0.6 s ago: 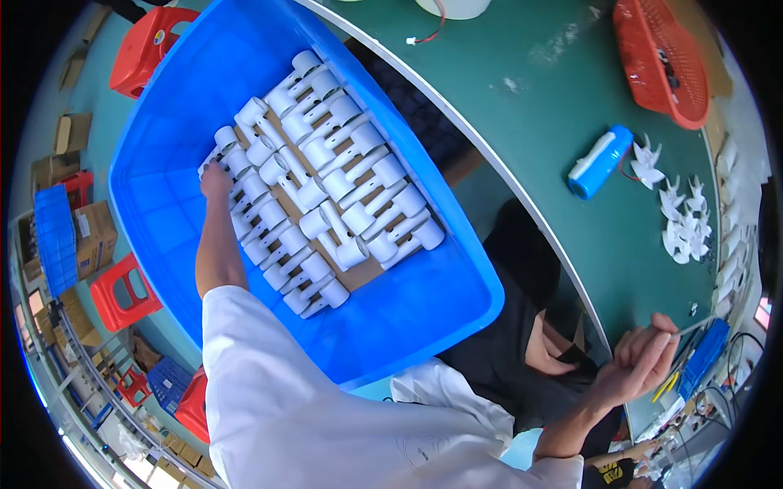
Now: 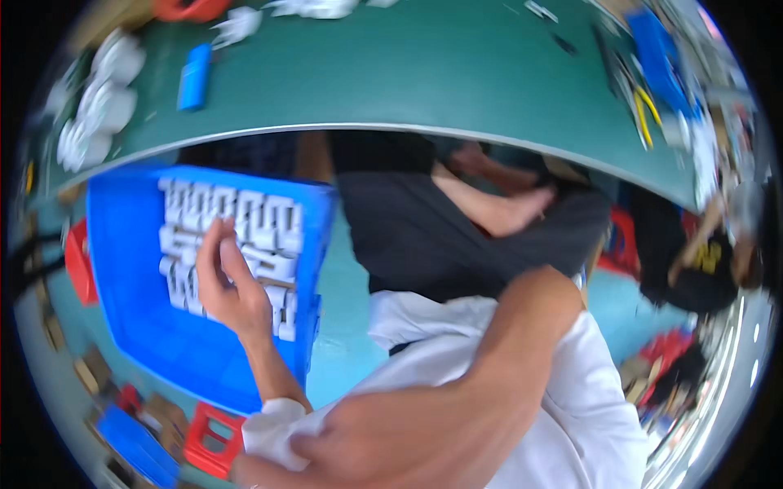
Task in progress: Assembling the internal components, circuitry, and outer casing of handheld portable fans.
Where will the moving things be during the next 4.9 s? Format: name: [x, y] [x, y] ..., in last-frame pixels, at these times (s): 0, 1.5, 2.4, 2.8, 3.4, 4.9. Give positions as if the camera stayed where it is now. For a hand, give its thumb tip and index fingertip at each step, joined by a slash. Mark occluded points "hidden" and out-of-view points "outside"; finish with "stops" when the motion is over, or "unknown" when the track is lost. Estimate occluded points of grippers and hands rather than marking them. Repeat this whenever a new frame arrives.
thin metal spatula tool: hidden [504, 146] [529, 180] [615, 133] [617, 72] [608, 67]
left hand: [227, 243]/[218, 221] outside [428, 69]/[453, 63] [478, 137]/[481, 141] [504, 179]/[494, 180] [490, 185]/[472, 192]
right hand: outside [487, 158]/[475, 160] [516, 200]/[505, 195] [611, 179]/[608, 169] [605, 101]/[610, 79] [610, 109]/[609, 97]

